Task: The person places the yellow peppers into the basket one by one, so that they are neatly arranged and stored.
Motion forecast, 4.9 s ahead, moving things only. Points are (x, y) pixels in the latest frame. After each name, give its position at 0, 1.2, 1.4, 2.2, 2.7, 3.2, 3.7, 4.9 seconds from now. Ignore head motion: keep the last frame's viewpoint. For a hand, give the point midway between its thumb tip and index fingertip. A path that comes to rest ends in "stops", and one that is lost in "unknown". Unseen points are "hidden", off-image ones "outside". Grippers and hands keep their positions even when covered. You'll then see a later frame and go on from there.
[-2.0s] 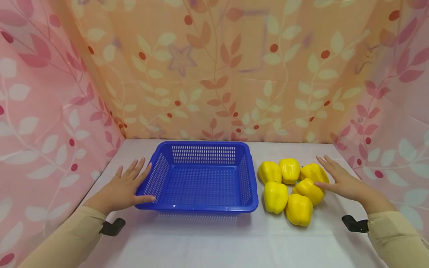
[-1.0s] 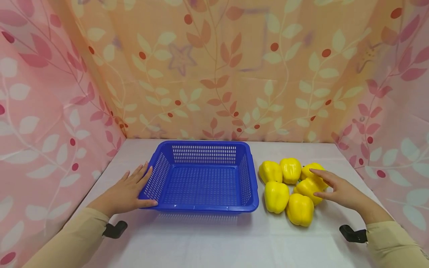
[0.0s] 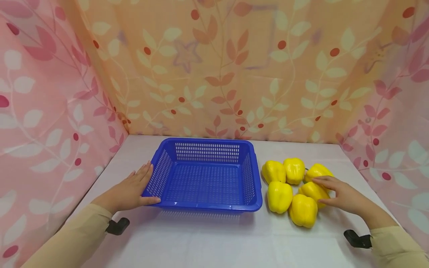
yellow bell pepper: (314, 194) (321, 199) (321, 199) (326, 195) (321, 177) (301, 160) (281, 152) (241, 148)
right hand: (315, 193) (324, 201) (325, 200) (331, 197) (326, 179) (305, 162) (284, 152) (242, 148)

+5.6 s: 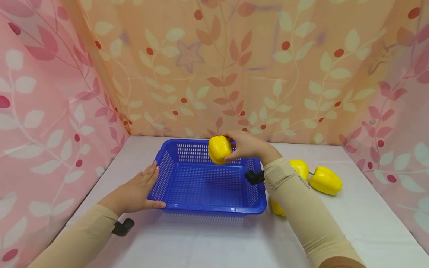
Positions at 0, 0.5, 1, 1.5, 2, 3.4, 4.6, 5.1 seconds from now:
yellow bell pepper: (220, 150) (204, 150) (193, 154) (186, 159) (187, 164) (189, 165) stops
right hand: (220, 150) (204, 151) (194, 156) (187, 160) (188, 165) (191, 168) (193, 160) (195, 152)

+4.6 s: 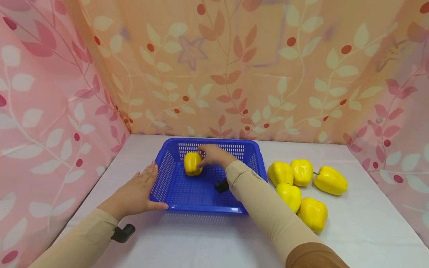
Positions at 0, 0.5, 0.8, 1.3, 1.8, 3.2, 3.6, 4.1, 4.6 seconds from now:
right hand: (195, 159) (198, 151) (201, 148) (208, 143) (221, 145) (277, 148) (293, 154) (309, 157) (319, 161)

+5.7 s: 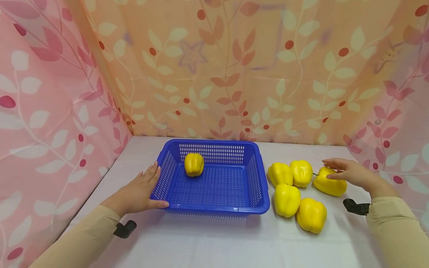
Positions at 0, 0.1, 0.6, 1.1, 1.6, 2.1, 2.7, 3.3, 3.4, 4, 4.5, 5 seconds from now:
yellow bell pepper: (330, 182) (330, 182) (329, 184) (327, 186) (324, 187) (324, 186) (323, 185) (326, 183) (326, 182) (325, 173) (317, 163) (302, 152)
right hand: (325, 170) (324, 172) (325, 176) (329, 181) (328, 186) (328, 185) (328, 184) (331, 182) (332, 181) (332, 172) (324, 162) (308, 151)

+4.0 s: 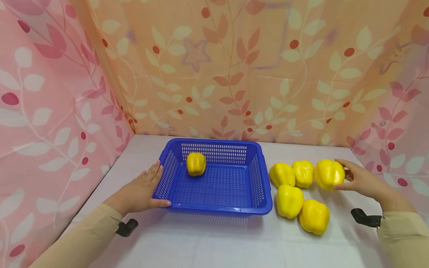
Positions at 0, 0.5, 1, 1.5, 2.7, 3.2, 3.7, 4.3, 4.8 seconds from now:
yellow bell pepper: (329, 174) (322, 164) (307, 153) (294, 146) (250, 142) (237, 147) (225, 150) (218, 152) (215, 156)
right hand: (335, 173) (328, 163) (312, 152) (298, 144) (253, 139) (239, 144) (226, 149) (219, 153) (215, 158)

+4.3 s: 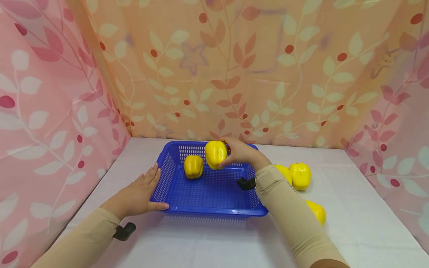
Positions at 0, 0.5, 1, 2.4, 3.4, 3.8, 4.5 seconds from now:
yellow bell pepper: (216, 155) (212, 158) (212, 164) (212, 169) stops
right hand: (216, 156) (213, 160) (212, 162) (213, 169) (214, 166) (214, 163) (217, 153)

